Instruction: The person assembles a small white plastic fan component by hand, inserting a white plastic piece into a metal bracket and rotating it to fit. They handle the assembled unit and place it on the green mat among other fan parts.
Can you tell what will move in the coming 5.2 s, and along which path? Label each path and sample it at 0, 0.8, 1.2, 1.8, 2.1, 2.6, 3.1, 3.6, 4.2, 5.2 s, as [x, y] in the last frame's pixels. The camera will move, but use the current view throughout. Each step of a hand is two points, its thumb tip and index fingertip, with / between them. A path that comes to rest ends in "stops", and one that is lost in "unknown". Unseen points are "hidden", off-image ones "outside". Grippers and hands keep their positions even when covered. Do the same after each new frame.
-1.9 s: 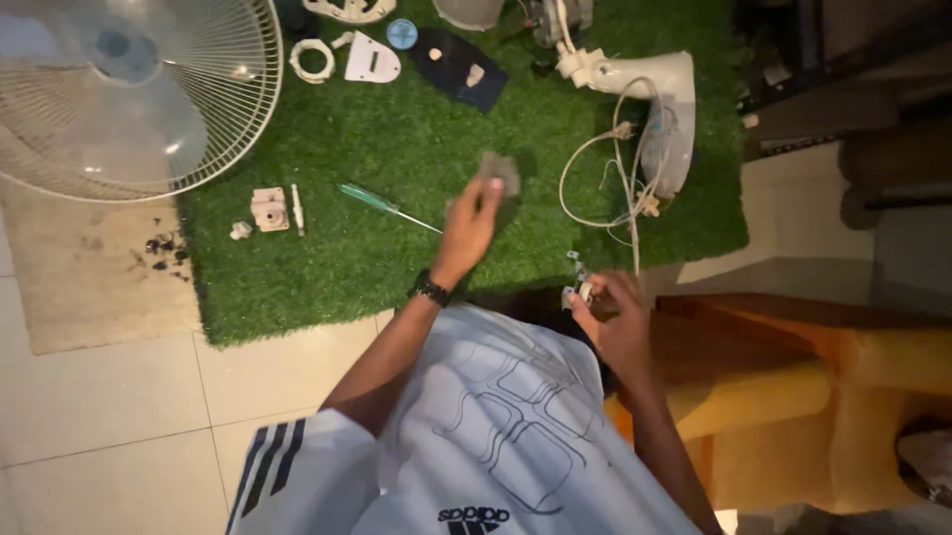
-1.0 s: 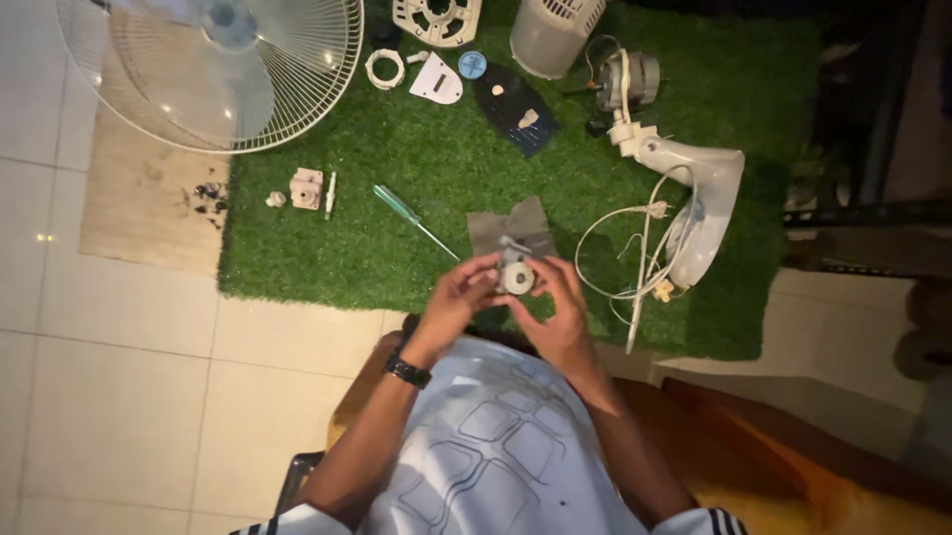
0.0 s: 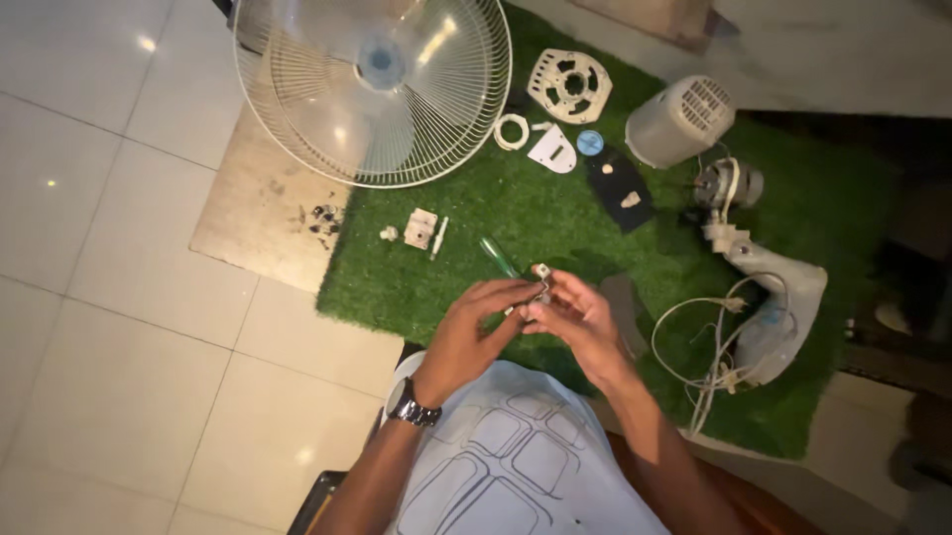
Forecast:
metal bracket with gear: [538, 288] [536, 210] [521, 202] [529, 217] [525, 216] [540, 216] [522, 220] stops
white plastic shaft with metal tip: [439, 238] [439, 238] [439, 238] [439, 238] [439, 238] [439, 238] [439, 238] [450, 220] [443, 238] [472, 251]
left hand: [522, 315]/[537, 285] [381, 268]/[389, 262] [405, 266]/[413, 261] [422, 271]/[428, 265] [418, 259]/[422, 254] [395, 251]/[395, 244] [393, 247]/[391, 239] [384, 249]/[384, 241] [336, 219]/[337, 218] [319, 186]/[316, 193]
right hand: [537, 307]/[536, 270] [529, 210]/[555, 201] [517, 213]/[539, 199] [525, 249]/[556, 219] [523, 242]/[556, 211] [533, 227]/[550, 196] [460, 223]/[462, 217] [459, 217]/[450, 208] [444, 243]/[445, 234] [478, 254]/[475, 250]

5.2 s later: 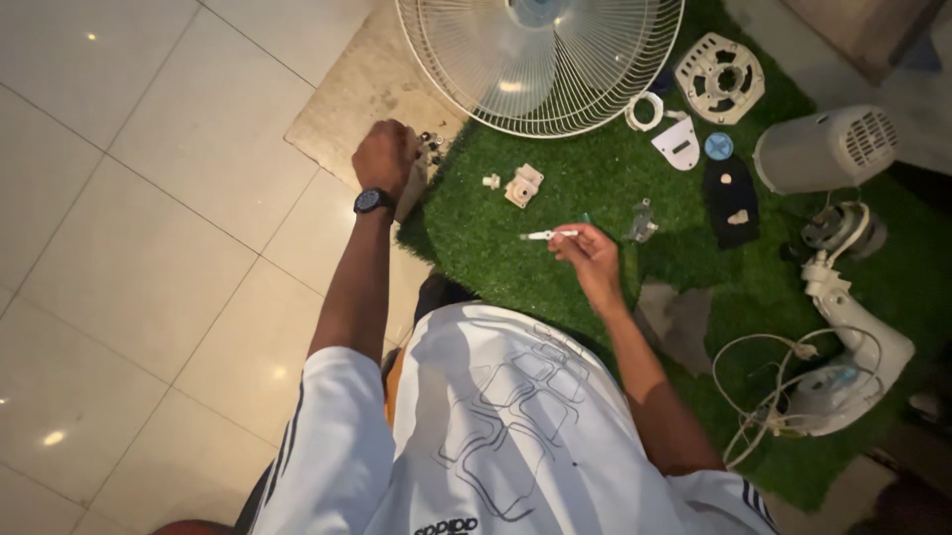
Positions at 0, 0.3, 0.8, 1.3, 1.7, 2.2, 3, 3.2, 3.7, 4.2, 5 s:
white plastic shaft with metal tip: [549, 235] [549, 230] [548, 231] [550, 234] [540, 232] [547, 232] [550, 233] [555, 233] [564, 229] stops
left hand: [410, 129]/[403, 136] [500, 198]/[500, 189] [538, 240]/[536, 232] [539, 241]/[537, 234] [508, 221]/[507, 204] [420, 151]/[413, 146] [417, 136]/[408, 139] [429, 143]/[422, 143] [554, 240]/[548, 229] [549, 247]/[556, 234] [544, 249]/[546, 237]

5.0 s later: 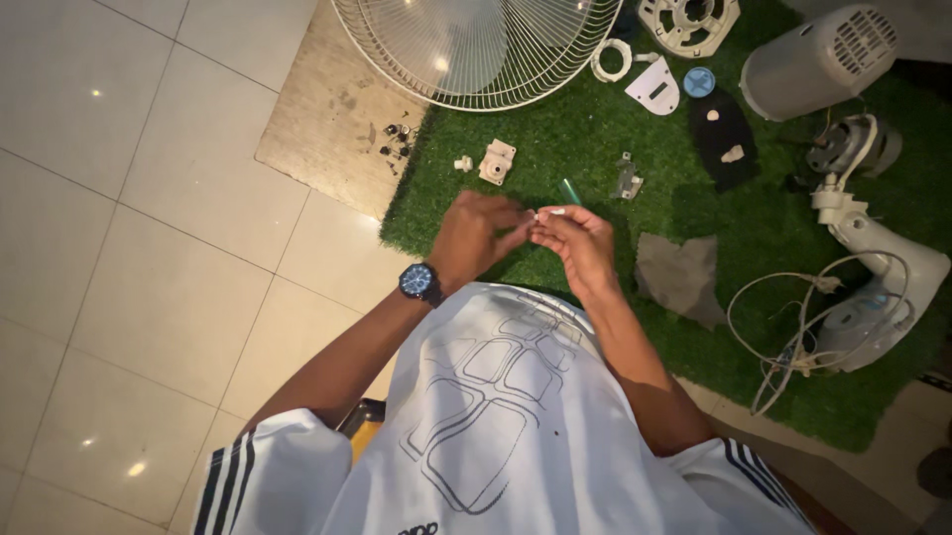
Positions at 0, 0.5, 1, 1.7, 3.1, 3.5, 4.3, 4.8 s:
white plastic shaft with metal tip: [540, 213] [541, 231] [537, 234] [546, 237] [553, 233] [550, 239] [551, 234] [560, 256]
left hand: [525, 231]/[525, 218] [525, 236]/[538, 231] [524, 243]/[527, 247] [534, 246]/[540, 245] [540, 250]/[545, 230] [546, 253]/[547, 230] [543, 243]/[548, 230] [549, 266]/[556, 250]
right hand: [549, 217]/[543, 212] [545, 233]/[541, 224] [540, 240]/[536, 233] [548, 241]/[544, 234] [568, 241]/[549, 241] [572, 240]/[555, 237] [570, 239]/[560, 234] [565, 266]/[553, 262]

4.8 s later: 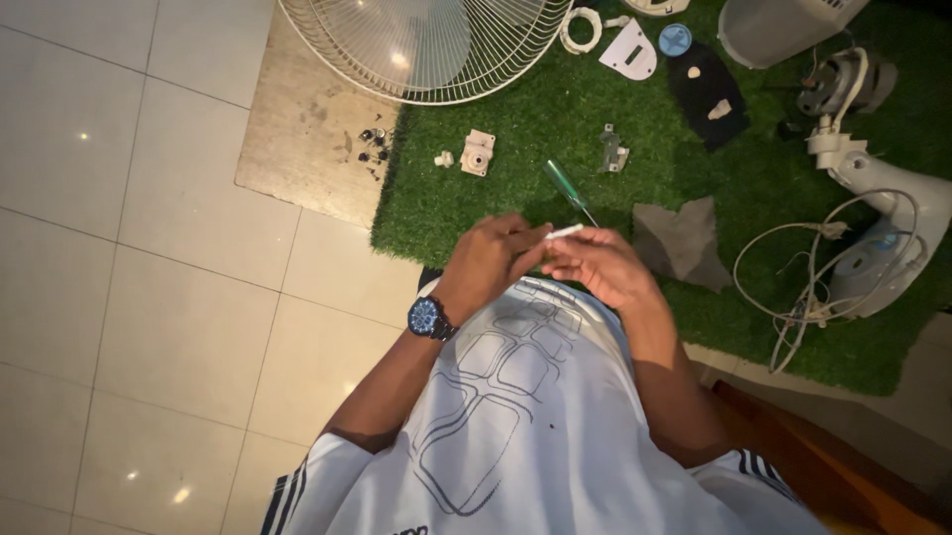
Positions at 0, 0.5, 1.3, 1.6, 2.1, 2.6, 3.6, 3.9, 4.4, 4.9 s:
white plastic shaft with metal tip: [555, 235] [549, 248] [565, 228] [581, 225] [648, 224] [784, 332] [857, 439] [865, 446] [854, 424] [754, 350]
small white plastic gear: [443, 159] [443, 159] [443, 159] [462, 160] [620, 205] [797, 337] outside outside outside [819, 367]
left hand: [542, 249]/[547, 231] [530, 259]/[542, 242] [458, 168]/[448, 143] [461, 167]/[452, 143] [570, 213]/[579, 176] [656, 290]/[688, 262] [803, 406]/[845, 399] [815, 417]/[854, 404] [830, 416]/[863, 395] [743, 358]/[756, 334]
right hand: [563, 243]/[551, 239] [550, 251]/[543, 251] [573, 228]/[566, 230] [592, 227]/[585, 227] [654, 228]/[648, 225] [783, 335]/[793, 326] [857, 445]/[891, 441] [862, 448]/[901, 443] [834, 423]/[859, 415] [741, 353]/[742, 346]

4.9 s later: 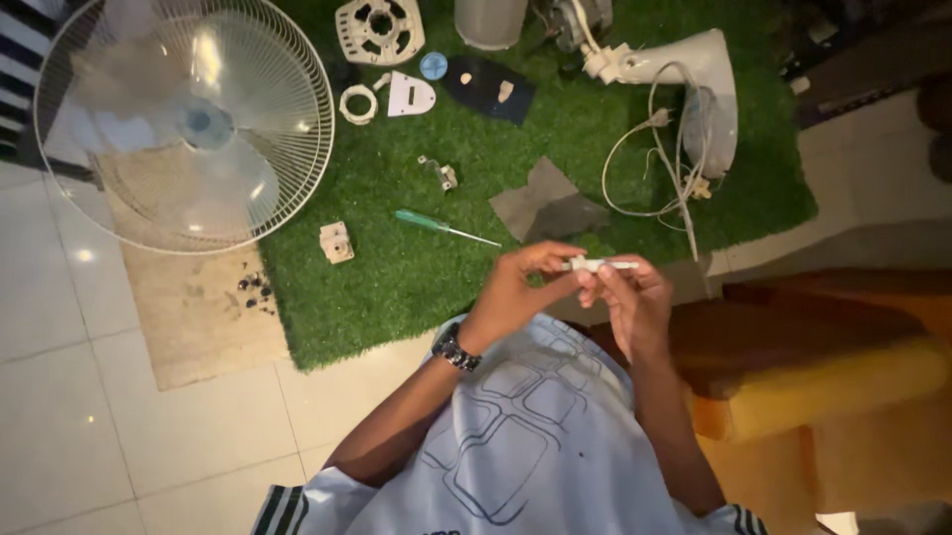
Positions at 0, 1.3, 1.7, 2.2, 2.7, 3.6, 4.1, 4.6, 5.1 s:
white plastic shaft with metal tip: [601, 265] [551, 268] [545, 271] [559, 259] [567, 258] [560, 260] [542, 268] [544, 268] [534, 275]
small white plastic gear: [579, 263] [407, 258] stops
white plastic gearbox housing: [336, 242] [336, 242] [336, 242] [376, 219] [423, 236] [348, 246] [375, 263] [353, 256] [353, 256]
left hand: [582, 280]/[582, 253] [419, 276]/[393, 255] [364, 260]/[309, 251] [359, 231]/[380, 210] [400, 251]/[440, 188] [336, 252]/[345, 235] [381, 266]/[373, 256] [405, 270]/[392, 252] [414, 267]/[397, 246]
right hand: [605, 270]/[603, 264] [554, 272]/[552, 270] [548, 274]/[546, 271] [562, 261]/[560, 260] [568, 259]/[568, 257] [564, 261]/[561, 257] [546, 269]/[544, 266] [546, 269]/[544, 266] [537, 276]/[533, 270]

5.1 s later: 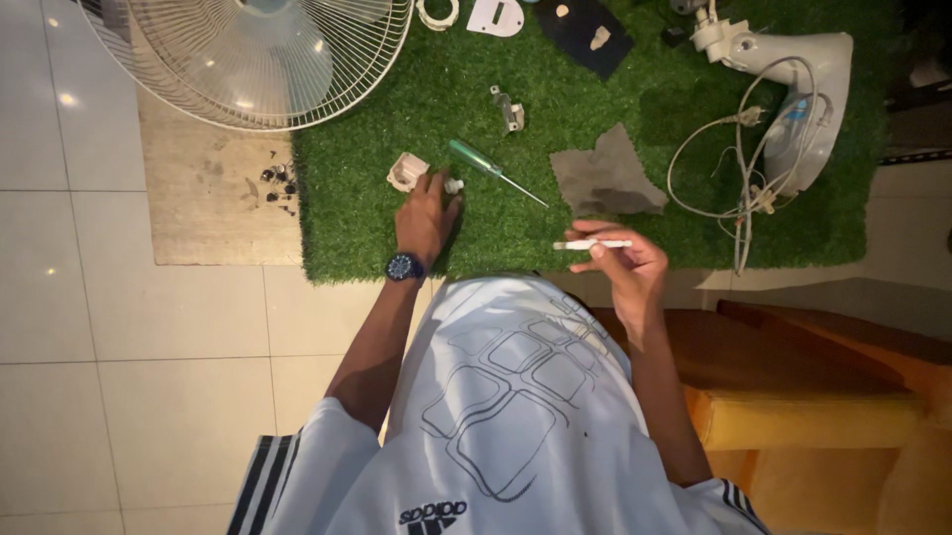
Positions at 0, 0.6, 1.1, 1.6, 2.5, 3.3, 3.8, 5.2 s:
white plastic shaft with metal tip: [592, 244] [577, 246] [581, 243] [602, 234] [587, 220] [589, 224] [582, 220] [564, 214]
small white plastic gear: [454, 184] [519, 177] [534, 184] [552, 201] [580, 216] [587, 220] [581, 219] [562, 212]
left hand: [456, 200]/[444, 172] [506, 173]/[516, 180] [517, 178]/[539, 179] [531, 197]/[551, 189] [561, 217]/[569, 200] [568, 226]/[581, 199] [562, 224]/[573, 204] [544, 212]/[566, 197]
right hand: [595, 246]/[592, 239] [575, 252]/[575, 248] [579, 250]/[582, 247] [603, 246]/[605, 226] [597, 234]/[600, 207] [597, 240]/[602, 220] [592, 240]/[595, 217] [581, 233]/[588, 221]

